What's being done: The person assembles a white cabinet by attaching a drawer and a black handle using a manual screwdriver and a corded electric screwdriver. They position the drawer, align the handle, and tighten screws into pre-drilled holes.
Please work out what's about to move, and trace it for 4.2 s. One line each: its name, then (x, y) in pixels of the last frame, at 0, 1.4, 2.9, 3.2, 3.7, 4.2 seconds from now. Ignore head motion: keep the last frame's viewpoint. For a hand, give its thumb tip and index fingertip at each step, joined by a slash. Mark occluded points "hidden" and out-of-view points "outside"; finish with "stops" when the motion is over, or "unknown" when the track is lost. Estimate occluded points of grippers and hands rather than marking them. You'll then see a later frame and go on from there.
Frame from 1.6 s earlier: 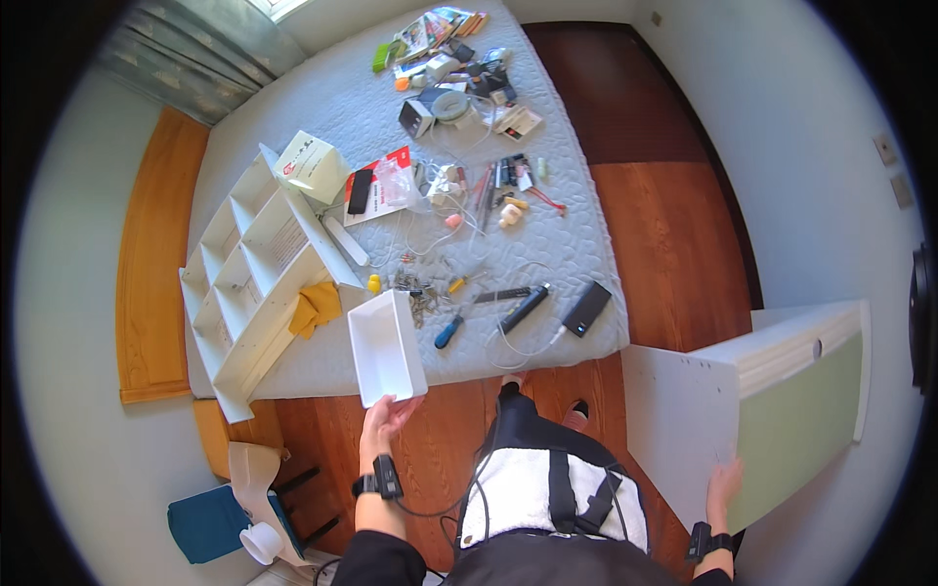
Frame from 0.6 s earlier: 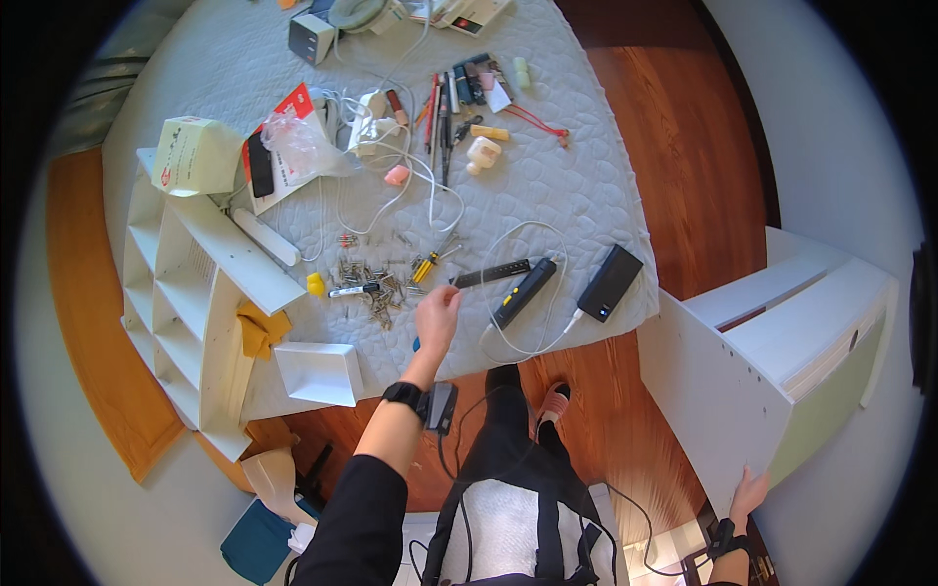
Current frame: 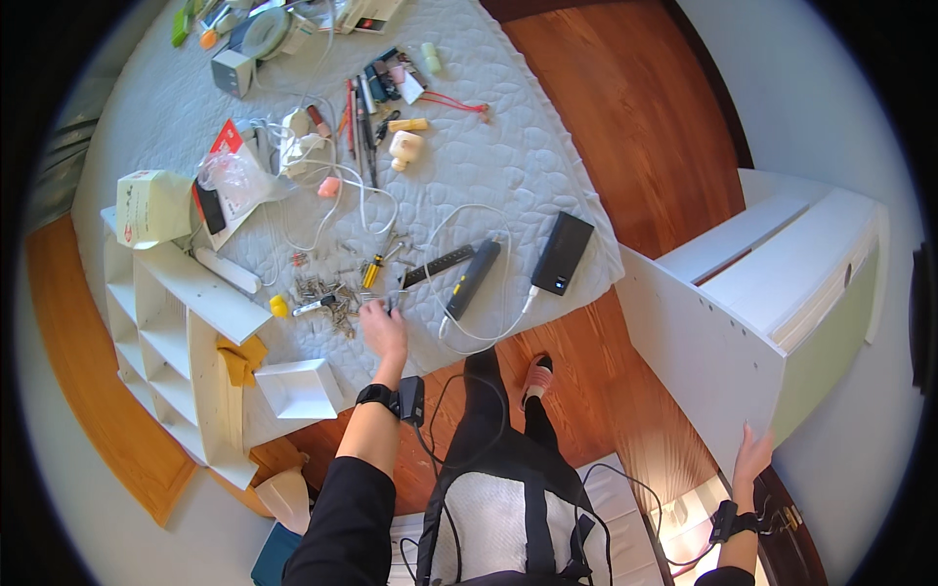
flat black saw blade: (438, 265) (424, 256) (563, 465) (594, 485) (551, 505) (483, 497)
left hand: (394, 310)/(381, 306) (402, 283)/(393, 282) (529, 427)/(532, 420) (564, 429)/(567, 423) (521, 449)/(525, 445) (467, 444)/(482, 443)
right hand: (748, 425)/(767, 426) (747, 446)/(761, 436) (750, 450)/(744, 439) (726, 445)/(722, 432) (733, 443)/(722, 432) (736, 464)/(729, 442)

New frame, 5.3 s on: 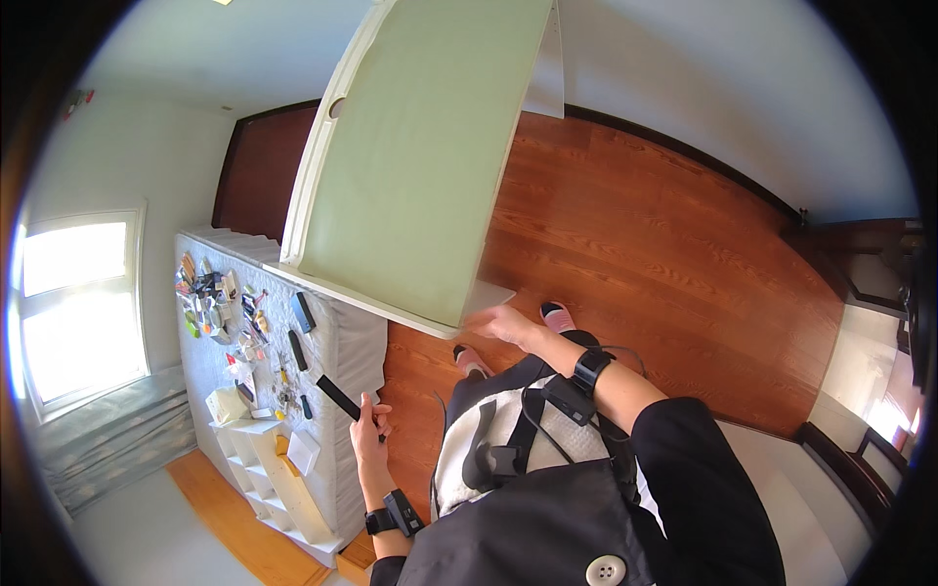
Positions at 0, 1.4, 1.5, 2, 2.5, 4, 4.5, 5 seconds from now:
flat black saw blade: (342, 400) (410, 474) (412, 469) (427, 405) (435, 321) (399, 320) (418, 318) (427, 318)
left hand: (363, 395)/(385, 411) (417, 474)/(432, 469) (420, 473)/(434, 467) (427, 412)/(431, 408) (439, 331)/(446, 324) (432, 332)/(418, 327) (464, 340)/(449, 335) (477, 341)/(465, 339)
right hand: (473, 331)/(460, 321) (464, 307)/(473, 302) (465, 305)/(474, 301) (467, 327)/(496, 318) (330, 301)/(331, 315) (376, 324)/(379, 314) (395, 313)/(397, 316) (407, 306)/(411, 321)

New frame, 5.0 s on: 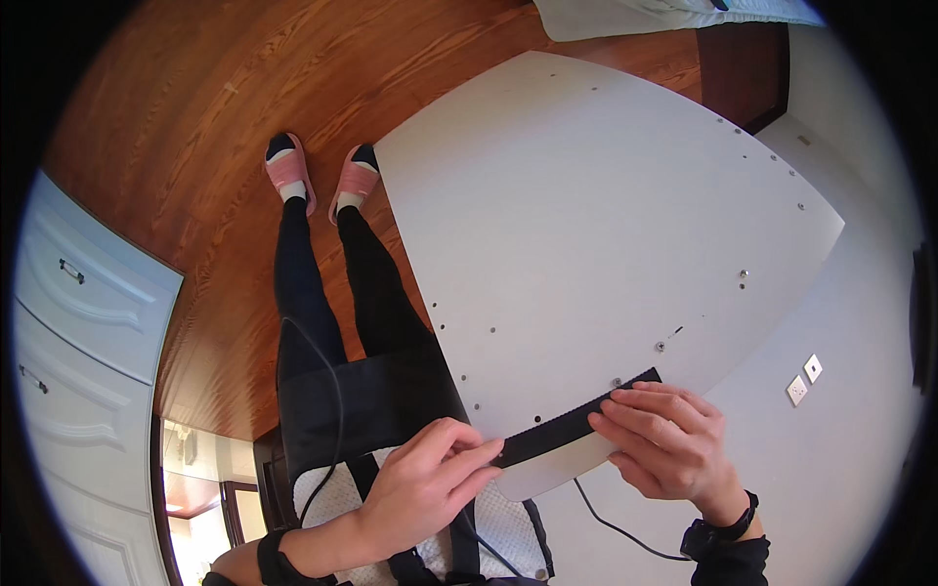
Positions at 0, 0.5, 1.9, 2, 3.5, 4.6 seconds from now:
flat black saw blade: (576, 423) (575, 426) (554, 439) (554, 440) (550, 411) hidden
left hand: (493, 474)/(501, 443) (496, 484)/(498, 453) (474, 478)/(471, 467) (471, 474)/(469, 465) (393, 313)/(390, 321) unknown
right hand: (617, 446)/(602, 418) (601, 450)/(591, 411) (545, 481)/(522, 466) (544, 480)/(521, 466) (529, 473)/(496, 465) (493, 514)/(474, 494)

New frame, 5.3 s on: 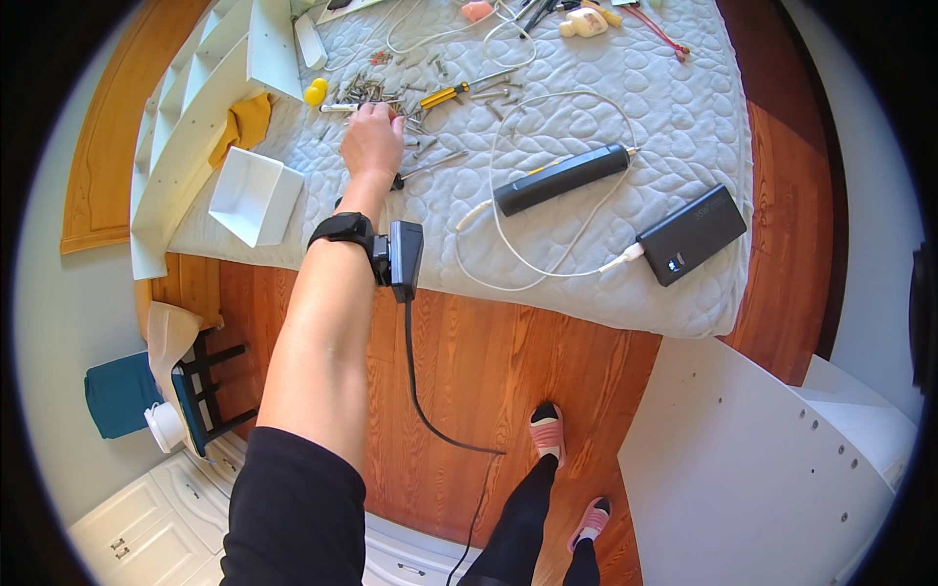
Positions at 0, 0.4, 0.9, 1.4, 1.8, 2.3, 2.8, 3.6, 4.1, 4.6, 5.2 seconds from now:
yellow and black screwdriver: (446, 94) (446, 94) (461, 93) (572, 467) outside outside outside outside outside outside outside
left hand: (396, 122)/(389, 119) (403, 117)/(397, 115) (456, 111)/(452, 94) (453, 341)/(458, 316) outside outside outside outside outside outside outside

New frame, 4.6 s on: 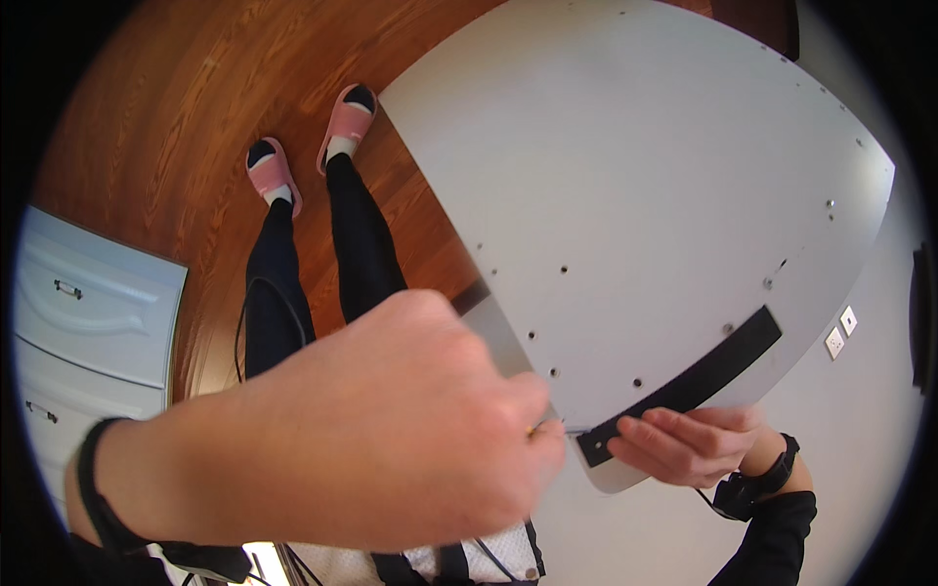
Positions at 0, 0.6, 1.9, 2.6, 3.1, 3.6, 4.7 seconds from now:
flat black saw blade: (687, 391) (692, 393) (679, 394) (716, 322) (784, 311) (776, 261) (776, 261)
yellow and black screwdriver: (539, 431) (498, 423) (543, 427) (509, 410) (631, 236) (772, 133) (674, 243)
small metal screw: (586, 429) (585, 426) (573, 424) (627, 398) (664, 296) hidden (726, 274)
left hand: (467, 440)/(507, 428) (457, 447)/(508, 433) (467, 433)/(522, 422) (525, 396)/(562, 385) (626, 261)/(645, 260) (736, 145)/(737, 147) (644, 272)/(715, 253)
right hand: (648, 430)/(619, 440) (652, 435)/(623, 449) (635, 440)/(606, 441) (665, 377)/(668, 382) (775, 298)/(783, 308) (695, 278)/(679, 229) (755, 352)/(706, 278)

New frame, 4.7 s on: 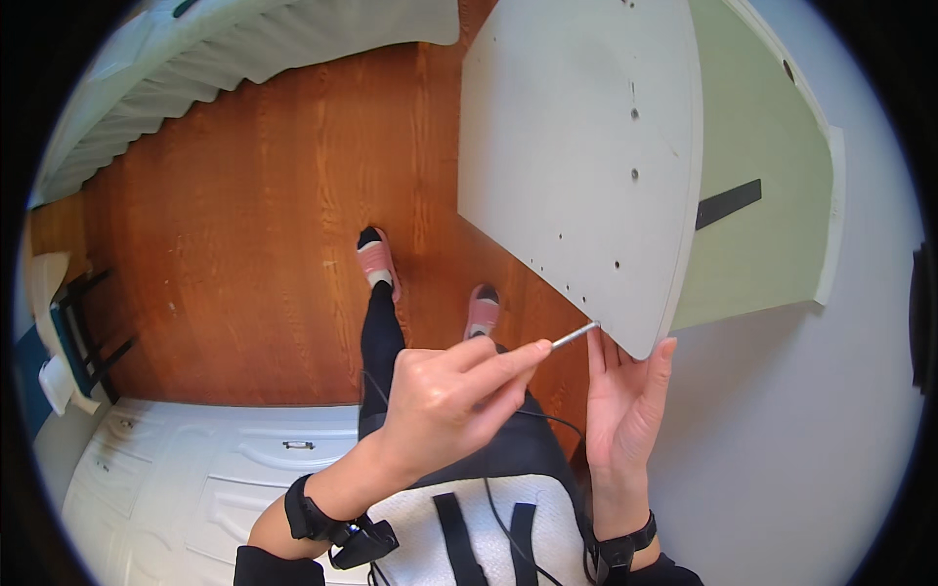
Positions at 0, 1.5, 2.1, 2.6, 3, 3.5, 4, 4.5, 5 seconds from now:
yellow and black screwdriver: (513, 362) (514, 365) (512, 369) (512, 369) (489, 375) (492, 386) (501, 380) (499, 374) (508, 365)
small metal screw: (598, 324) (609, 340) (611, 347) (610, 344) (606, 343) (605, 351) (597, 357) stops
left hand: (517, 376)/(544, 344) (506, 381)/(555, 346) (511, 387)/(553, 353) (508, 385)/(553, 353) (529, 381)/(552, 355) (537, 386)/(549, 358) (526, 381)/(535, 354) (518, 377)/(539, 344) (510, 382)/(555, 349)
right hand: (681, 345)/(650, 297) (684, 359)/(653, 327) (672, 358)/(628, 336) (676, 362)/(632, 336) (657, 359)/(619, 336) (633, 377)/(608, 338) (661, 369)/(600, 345) (649, 376)/(591, 354) (643, 380)/(591, 357)

